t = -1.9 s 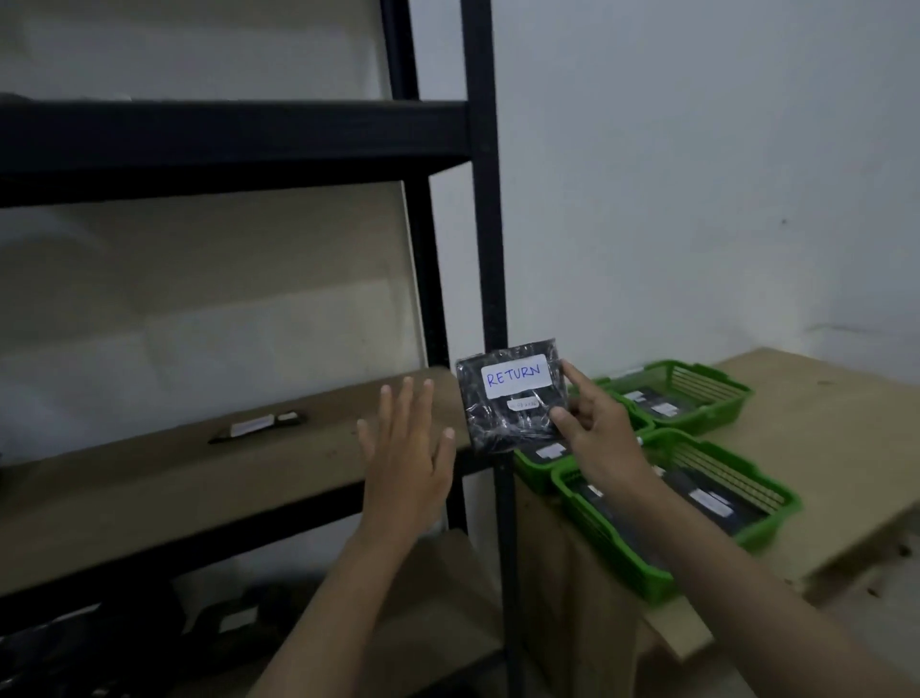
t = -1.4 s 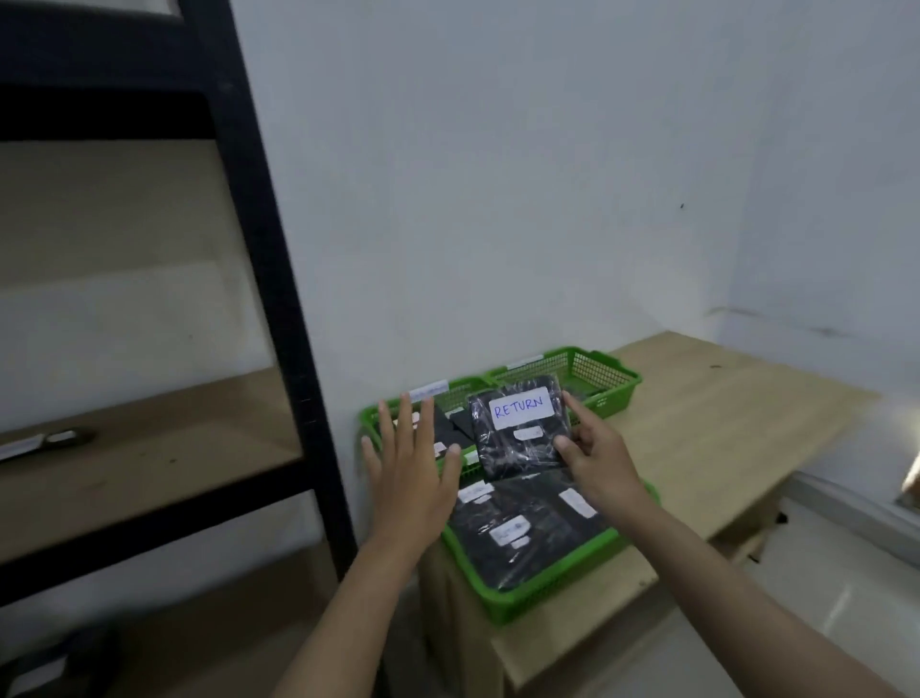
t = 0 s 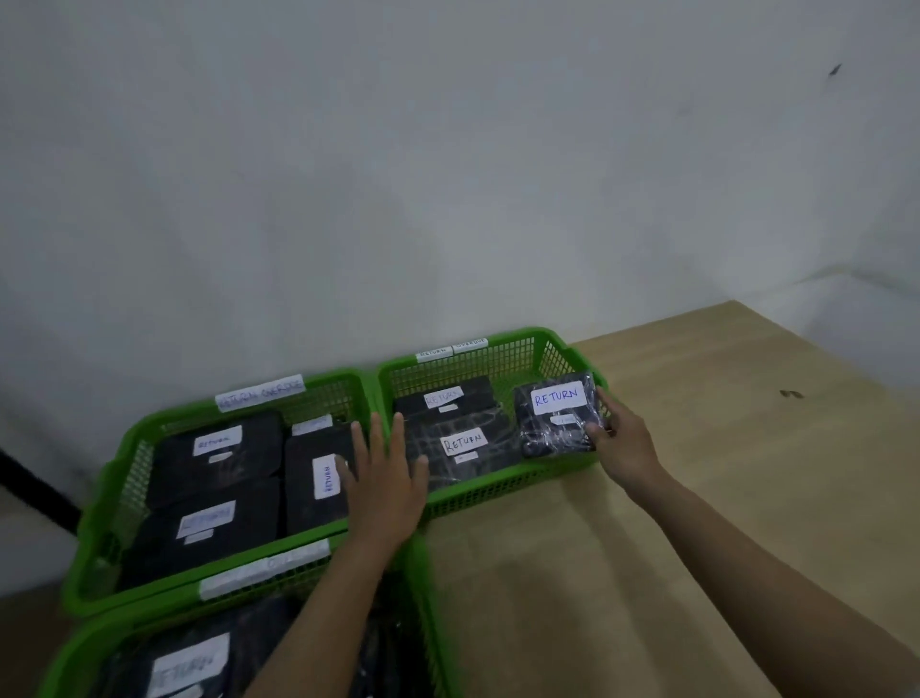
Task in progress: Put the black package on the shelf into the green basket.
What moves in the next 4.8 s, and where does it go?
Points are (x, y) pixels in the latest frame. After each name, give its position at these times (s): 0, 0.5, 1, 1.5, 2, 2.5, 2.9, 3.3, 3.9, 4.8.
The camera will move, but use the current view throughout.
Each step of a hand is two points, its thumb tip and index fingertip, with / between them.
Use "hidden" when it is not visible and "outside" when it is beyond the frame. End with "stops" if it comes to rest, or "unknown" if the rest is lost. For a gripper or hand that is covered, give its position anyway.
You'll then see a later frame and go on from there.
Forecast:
square black package with RETURN label: (558, 414) (544, 385) (525, 401) (518, 405) (520, 402) stops
left hand: (422, 449)/(393, 408) (425, 426)/(383, 403) (425, 425)/(379, 402) (425, 424)/(378, 401) (425, 424)/(379, 402) (416, 421)/(378, 404) (405, 431)/(375, 402) (424, 418)/(387, 395) (372, 459)/(339, 403) unknown
right hand: (590, 426)/(596, 388) (567, 386)/(566, 359) (545, 401)/(538, 381) (533, 416)/(534, 408) (520, 418)/(542, 397) (543, 414)/(546, 402) (531, 412)/(538, 404) (531, 420)/(535, 400) (468, 472)/(486, 431) outside

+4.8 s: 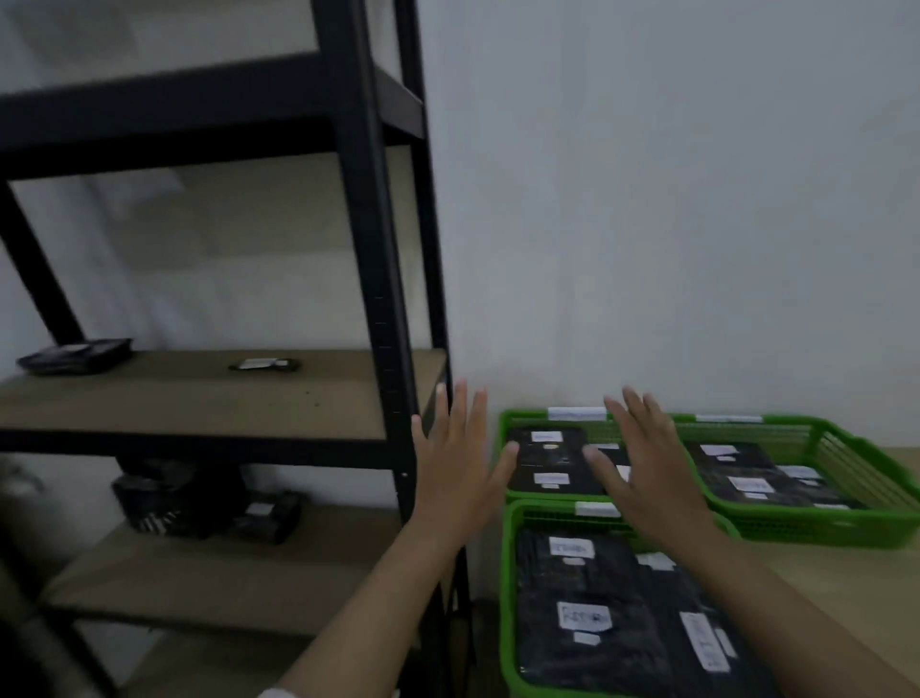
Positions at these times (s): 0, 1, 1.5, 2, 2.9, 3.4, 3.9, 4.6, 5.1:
small black package with Retur label: hidden (54, 82) (54, 82) (107, 94) (43, 47) (226, 207) (460, 304) (783, 498) (830, 497)
left hand: (515, 443)/(478, 376) (11, 194)/outside outside (58, 70)/(82, 86) (14, 58)/outside (191, 216)/(153, 170) (419, 304)/(414, 261) (753, 490)/(756, 455) (757, 459)/(744, 434)
right hand: (581, 440)/(601, 388) (104, 149)/(136, 65) (26, 99)/(67, 54) (89, 77)/(113, 65) (57, 68)/(41, 6) (243, 236)/(240, 166) (470, 333)/(482, 271) (813, 528)/(813, 474) (858, 517)/(856, 478)

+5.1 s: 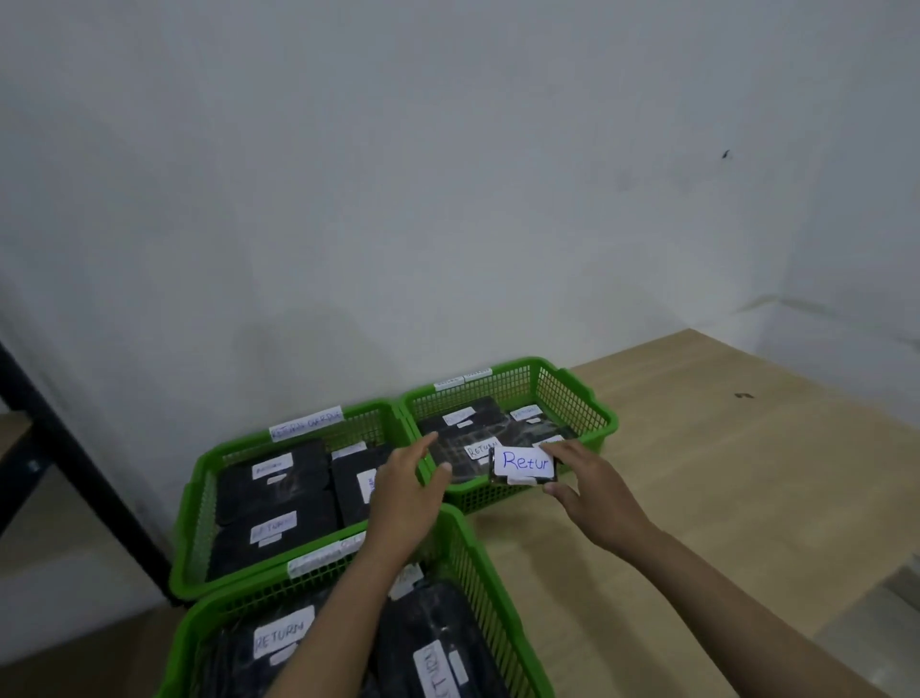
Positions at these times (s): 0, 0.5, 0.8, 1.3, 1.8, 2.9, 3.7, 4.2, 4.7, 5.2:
small black package with Retur label: (523, 465) (536, 404) (525, 393) (506, 401) stops
left hand: (448, 456)/(438, 425) (458, 416)/(428, 391) (447, 411)/(410, 394) (449, 416)/(406, 415) (452, 411)/(407, 411) (383, 436)/(347, 406) outside unknown
right hand: (542, 484)/(538, 441) (550, 419)/(546, 392) (540, 400)/(532, 382) (526, 402)/(511, 390) (510, 411)/(512, 396) (465, 419)/(476, 388) (126, 535)/(169, 428) outside outside outside

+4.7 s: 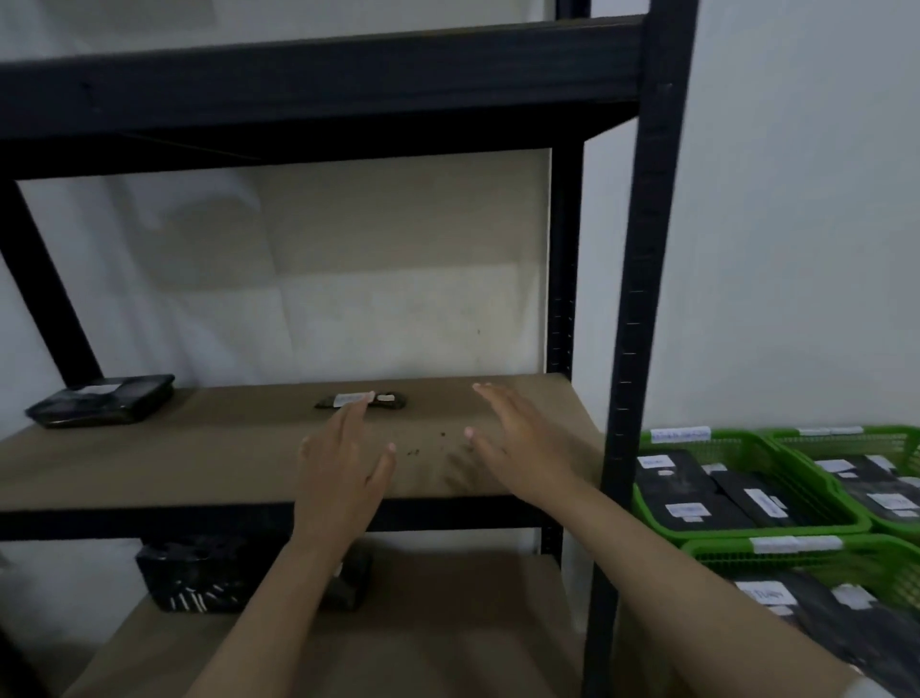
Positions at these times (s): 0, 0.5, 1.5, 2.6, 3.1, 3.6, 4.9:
long narrow black package with RETURN label: (361, 400) (361, 400) (364, 412) (623, 547) (813, 606) outside outside
left hand: (393, 444)/(364, 397) (333, 442)/(317, 404) (319, 417)/(325, 405) (542, 558)/(534, 518) (726, 600)/(712, 557) outside/(890, 550) (891, 476)/(844, 449)
right hand: (466, 426)/(472, 379) (391, 427)/(407, 398) (398, 421)/(402, 398) (688, 575)/(689, 506) (886, 648)/(879, 569) outside outside

